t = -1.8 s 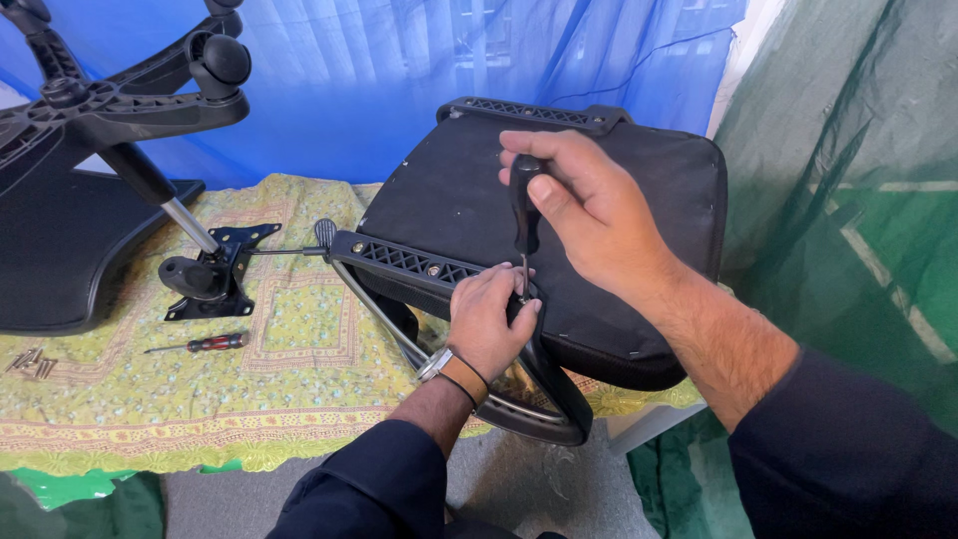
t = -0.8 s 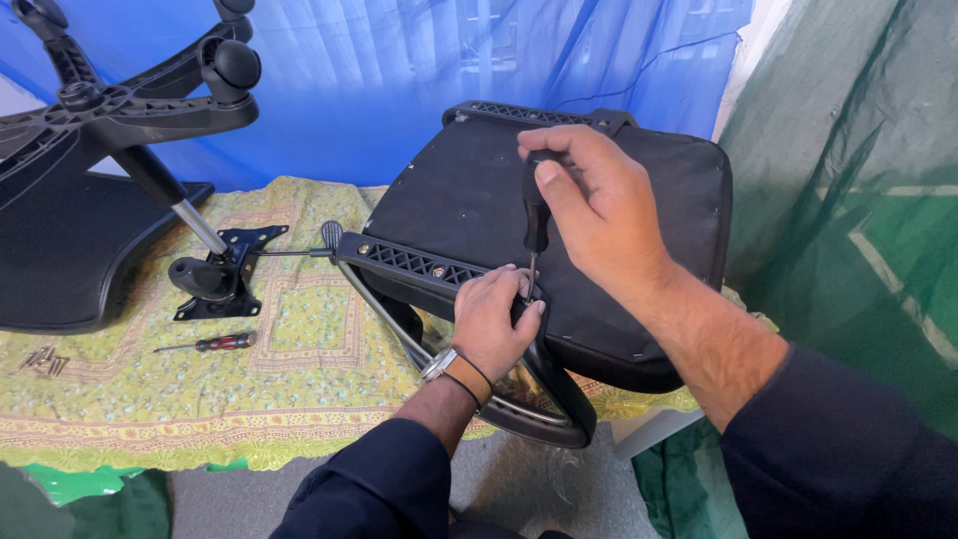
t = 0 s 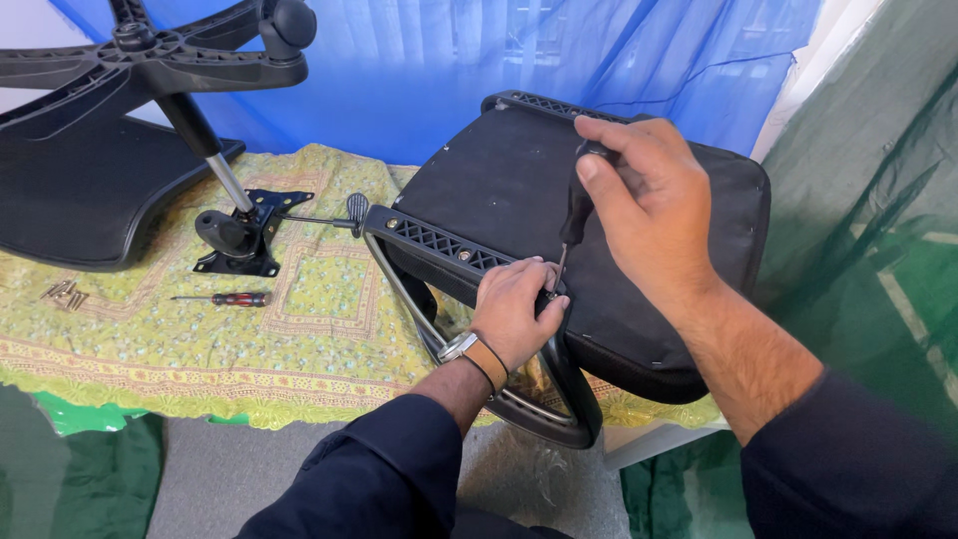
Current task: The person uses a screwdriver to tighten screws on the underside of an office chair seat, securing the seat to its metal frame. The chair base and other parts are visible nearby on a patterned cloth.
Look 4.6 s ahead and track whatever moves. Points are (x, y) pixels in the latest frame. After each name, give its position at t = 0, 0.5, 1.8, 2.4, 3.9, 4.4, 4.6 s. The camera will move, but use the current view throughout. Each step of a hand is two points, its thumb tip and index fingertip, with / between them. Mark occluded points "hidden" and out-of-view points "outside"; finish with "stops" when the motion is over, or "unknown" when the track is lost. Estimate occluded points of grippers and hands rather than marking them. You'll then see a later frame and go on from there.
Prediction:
right hand: (584, 162)/(581, 123) (568, 166)/(559, 120) (574, 166)/(590, 131) (569, 171)/(576, 136) (565, 170)/(575, 148) (570, 171)/(593, 155) (585, 162)/(573, 147)

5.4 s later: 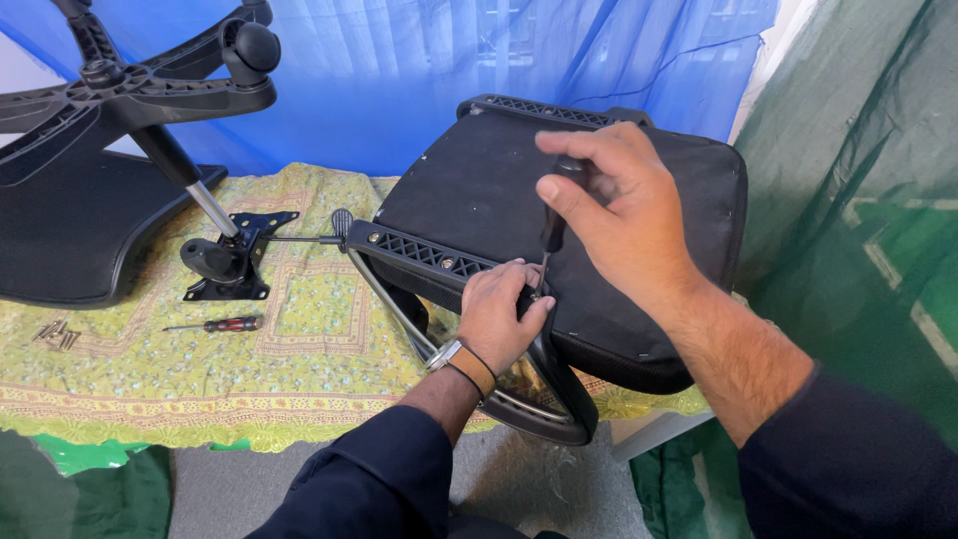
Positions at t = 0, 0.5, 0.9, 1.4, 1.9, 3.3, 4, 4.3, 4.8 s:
right hand: (550, 187)/(543, 149) (550, 181)/(550, 142) (553, 175)/(556, 144) (600, 110)/(586, 178) (588, 105)/(570, 157) (575, 129)/(552, 151) (527, 140)/(517, 167) (538, 122)/(530, 176) (546, 114)/(537, 161)

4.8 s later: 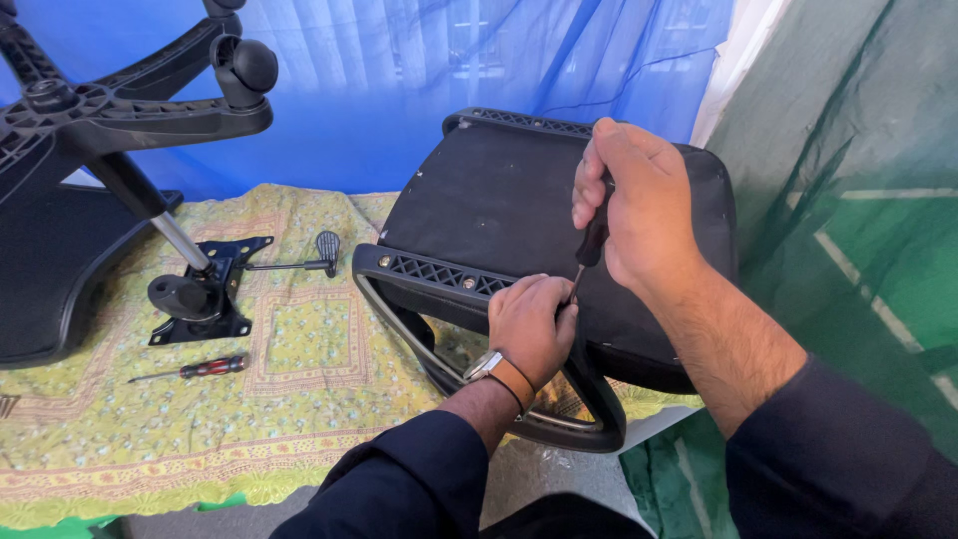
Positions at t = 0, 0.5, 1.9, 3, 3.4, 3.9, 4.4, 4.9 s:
right hand: (603, 124)/(595, 172) (616, 132)/(600, 173) (569, 158)/(549, 182) (578, 151)/(550, 167) (612, 145)/(586, 189) (621, 146)/(595, 182) (575, 162)/(552, 190) (559, 155)/(549, 196)

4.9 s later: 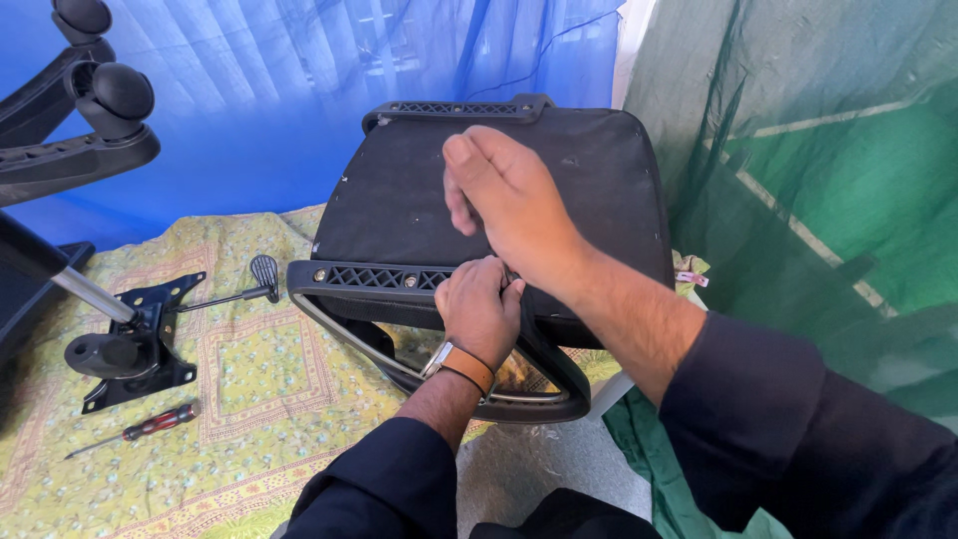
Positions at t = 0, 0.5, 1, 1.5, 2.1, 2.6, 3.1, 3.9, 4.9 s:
black-handled screwdriver: (505, 233) (502, 234) (498, 235) (498, 232) (497, 227) (518, 204) (497, 219) stops
right hand: (455, 141)/(457, 184) (473, 131)/(481, 189) (469, 139)/(476, 189) (480, 138)/(476, 187) (465, 133)/(483, 184) (498, 157)/(523, 136) (507, 165)/(480, 156) (504, 162)/(487, 139) (505, 176)/(476, 152)

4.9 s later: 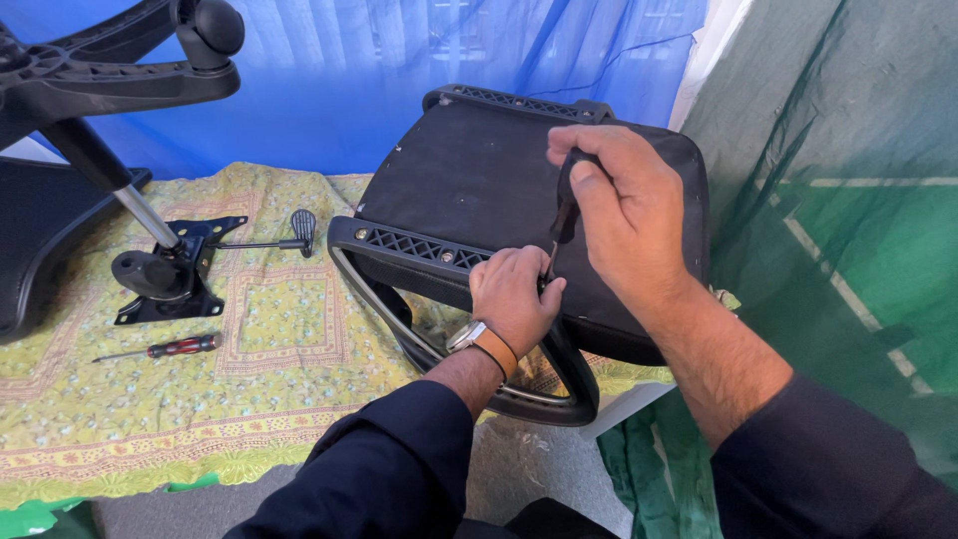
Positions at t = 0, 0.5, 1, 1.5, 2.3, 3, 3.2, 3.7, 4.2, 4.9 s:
black-handled screwdriver: (566, 213) (570, 213) (573, 217) (569, 225) (570, 224) (581, 224) (600, 209) (591, 211) (577, 206) (557, 215)
left hand: (560, 284)/(545, 271) (566, 289)/(538, 278) (565, 288)/(537, 280) (563, 289)/(534, 283) (564, 288)/(537, 283) (567, 287)/(539, 279) (565, 287)/(536, 282) (559, 284)/(536, 274) (562, 286)/(534, 282) (571, 301)/(530, 286)
right hand: (582, 166)/(561, 138) (584, 162)/(580, 134) (585, 176)/(575, 140) (575, 195)/(571, 155) (568, 184)/(572, 146) (580, 195)/(567, 158) (572, 179)/(590, 129) (589, 183)/(588, 143) (575, 170)/(572, 135) (576, 164)/(553, 137)

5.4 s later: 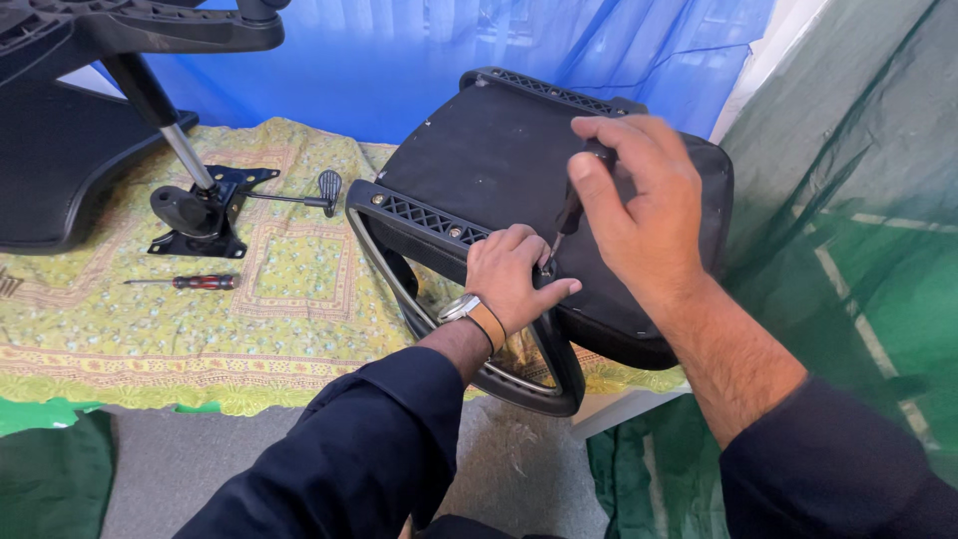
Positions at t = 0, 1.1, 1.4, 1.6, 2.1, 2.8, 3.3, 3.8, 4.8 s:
right hand: (582, 154)/(580, 120) (586, 161)/(589, 107) (574, 166)/(597, 119) (584, 162)/(587, 118) (593, 145)/(585, 107) (582, 155)/(608, 118) (587, 148)/(601, 113) (582, 145)/(598, 111) (588, 149)/(614, 124)

